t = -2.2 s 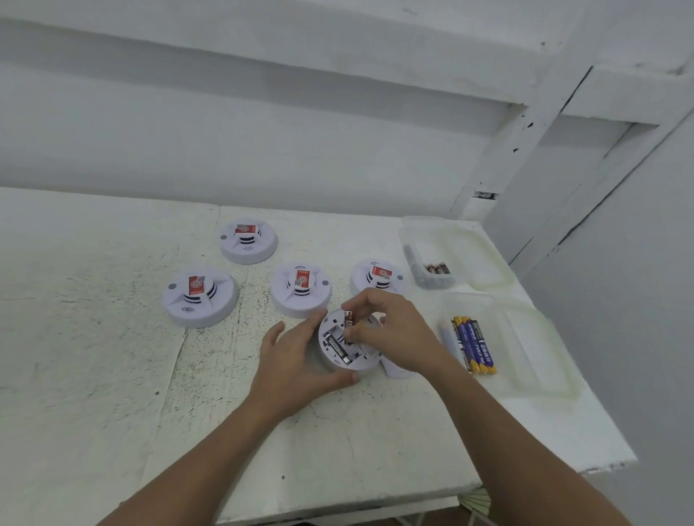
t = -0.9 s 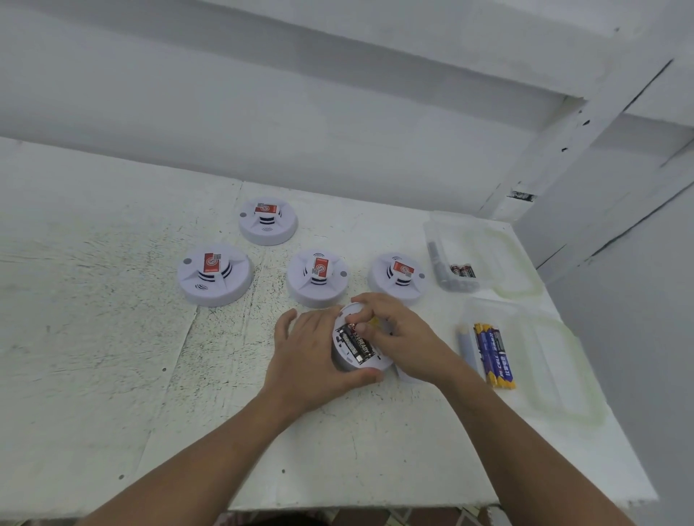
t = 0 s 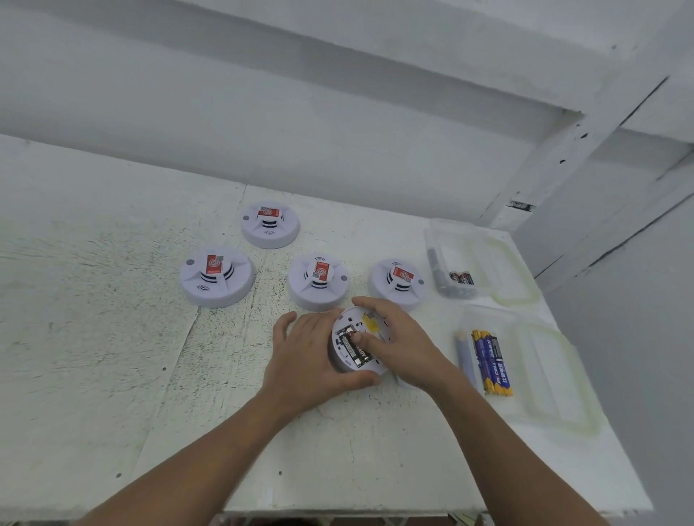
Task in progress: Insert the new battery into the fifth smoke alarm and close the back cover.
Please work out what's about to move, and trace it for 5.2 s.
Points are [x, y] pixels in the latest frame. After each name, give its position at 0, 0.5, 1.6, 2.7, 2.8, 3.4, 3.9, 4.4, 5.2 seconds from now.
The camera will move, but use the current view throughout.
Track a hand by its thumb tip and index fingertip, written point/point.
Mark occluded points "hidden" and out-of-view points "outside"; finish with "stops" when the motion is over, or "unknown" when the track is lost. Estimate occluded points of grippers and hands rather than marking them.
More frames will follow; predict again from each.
white round smoke alarm: [360, 342] [360, 350] [350, 363] [351, 360] [351, 361] [348, 359] [349, 360] [366, 358] [371, 355]
small black battery: [357, 343] [352, 351] [344, 364] hidden hidden hidden hidden hidden hidden
white round back cover: [410, 363] [411, 356] [367, 349] [353, 357] [353, 358] [351, 357] [355, 360] [374, 358] [377, 354]
left hand: [385, 375]/[354, 317] [378, 391]/[357, 321] [359, 411]/[353, 320] [350, 408]/[343, 326] [350, 414]/[344, 328] [354, 403]/[351, 322] [362, 399]/[353, 326] [375, 400]/[379, 324] [379, 395]/[385, 327]
right hand: [354, 332]/[355, 297] [414, 346]/[409, 334] [374, 370]/[370, 354] [377, 370]/[342, 353] [376, 368]/[342, 352] [360, 372]/[340, 342] [361, 373]/[342, 348] [373, 381]/[366, 333] [373, 378]/[388, 337]

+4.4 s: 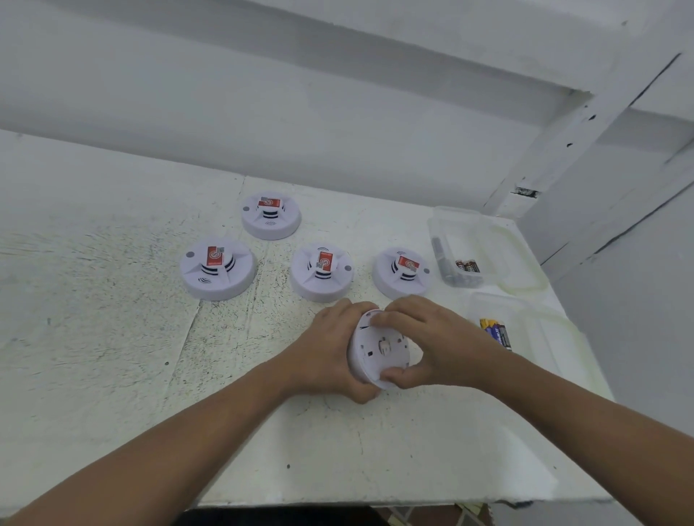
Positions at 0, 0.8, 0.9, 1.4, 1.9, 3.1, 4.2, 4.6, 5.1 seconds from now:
white round smoke alarm: [373, 348] [378, 345] [378, 346] [379, 347] [377, 340] [353, 326] stops
left hand: [384, 391]/[386, 313] [388, 386]/[392, 317] [387, 386]/[390, 316] [390, 382]/[387, 321] [397, 375]/[387, 325] [322, 333]/[321, 357] [312, 351]/[326, 355] [328, 348]/[331, 353] [325, 344]/[330, 352]
right hand: [381, 371]/[372, 322] [381, 368]/[395, 327] [380, 367]/[395, 328] [379, 364]/[397, 330] [407, 363]/[388, 327] [380, 325]/[358, 330] [386, 331]/[360, 337] stops

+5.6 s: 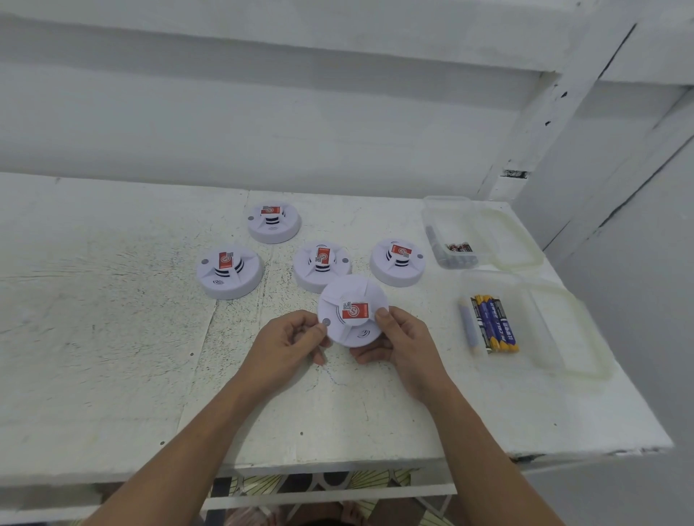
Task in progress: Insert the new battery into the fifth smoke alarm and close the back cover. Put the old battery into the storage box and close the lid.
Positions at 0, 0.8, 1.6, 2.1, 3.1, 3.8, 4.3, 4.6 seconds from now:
white round smoke alarm: [352, 310] [352, 311] [352, 311] [352, 311] [352, 220] stops
left hand: [327, 325]/[333, 332] [330, 324]/[333, 332] [329, 323]/[334, 331] [333, 321]/[333, 331] [334, 216]/[325, 219] [341, 216]/[332, 213] [434, 220]/[431, 212] [558, 271]/[551, 261]
right hand: [378, 307]/[358, 315] [378, 309]/[359, 316] [378, 308]/[360, 316] [376, 309]/[359, 317] [373, 218]/[383, 220] [381, 221]/[384, 220] [462, 204]/[453, 200] [589, 268]/[577, 267]

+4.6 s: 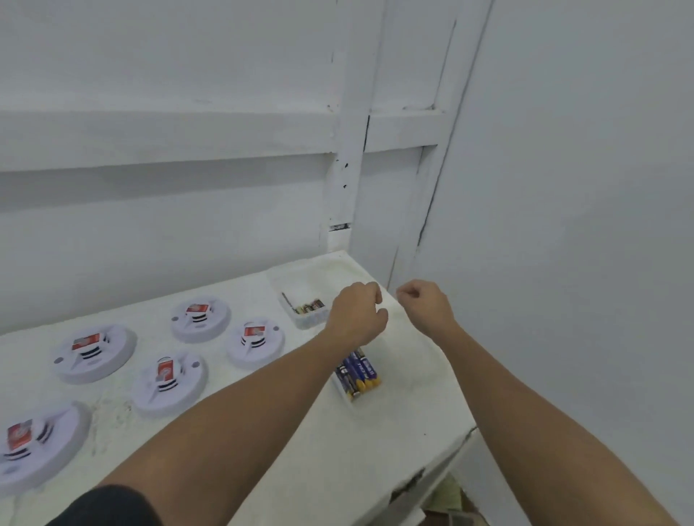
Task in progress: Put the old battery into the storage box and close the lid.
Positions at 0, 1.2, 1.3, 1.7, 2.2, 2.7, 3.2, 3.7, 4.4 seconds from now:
large clear green-rimmed lid: [412, 347] [385, 312] [373, 333] [357, 362] [356, 364] stops
left hand: [383, 305]/[377, 298] [376, 303]/[347, 282] [360, 327]/[332, 304] [343, 356]/[314, 332] [339, 355]/[319, 345] [346, 360]/[334, 349] [355, 336]/[339, 313] [349, 341]/[337, 323] [358, 331]/[351, 306]
right hand: [403, 294]/[397, 295] [409, 294]/[414, 290] [394, 315]/[399, 308] [378, 336]/[381, 326] [381, 337]/[385, 329] [379, 339]/[381, 331] [400, 422]/[372, 344] [388, 407]/[370, 343] [381, 310]/[377, 325]

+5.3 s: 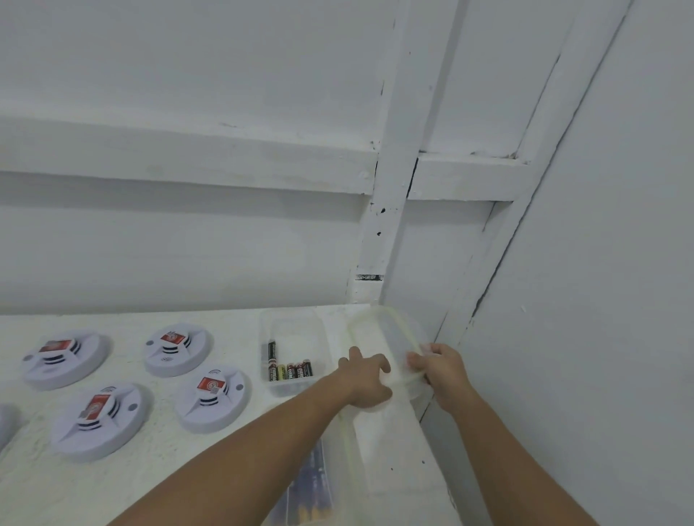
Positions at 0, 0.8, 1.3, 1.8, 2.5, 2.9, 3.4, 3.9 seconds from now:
small clear green-rimmed lid: [385, 345] [295, 332] [292, 340] stops
left hand: [389, 387]/[386, 365] [278, 344]/[250, 313] [271, 354]/[243, 335] [273, 354]/[260, 348] [282, 353]/[266, 348] [288, 390]/[267, 345] [288, 384]/[273, 329] [287, 389]/[272, 332]
right hand: [407, 359]/[416, 354] [309, 332]/[331, 336] [304, 346]/[322, 347] [308, 343]/[329, 348] [310, 324]/[321, 318] [301, 314]/[299, 303] [300, 316]/[296, 313] [302, 317]/[294, 313]

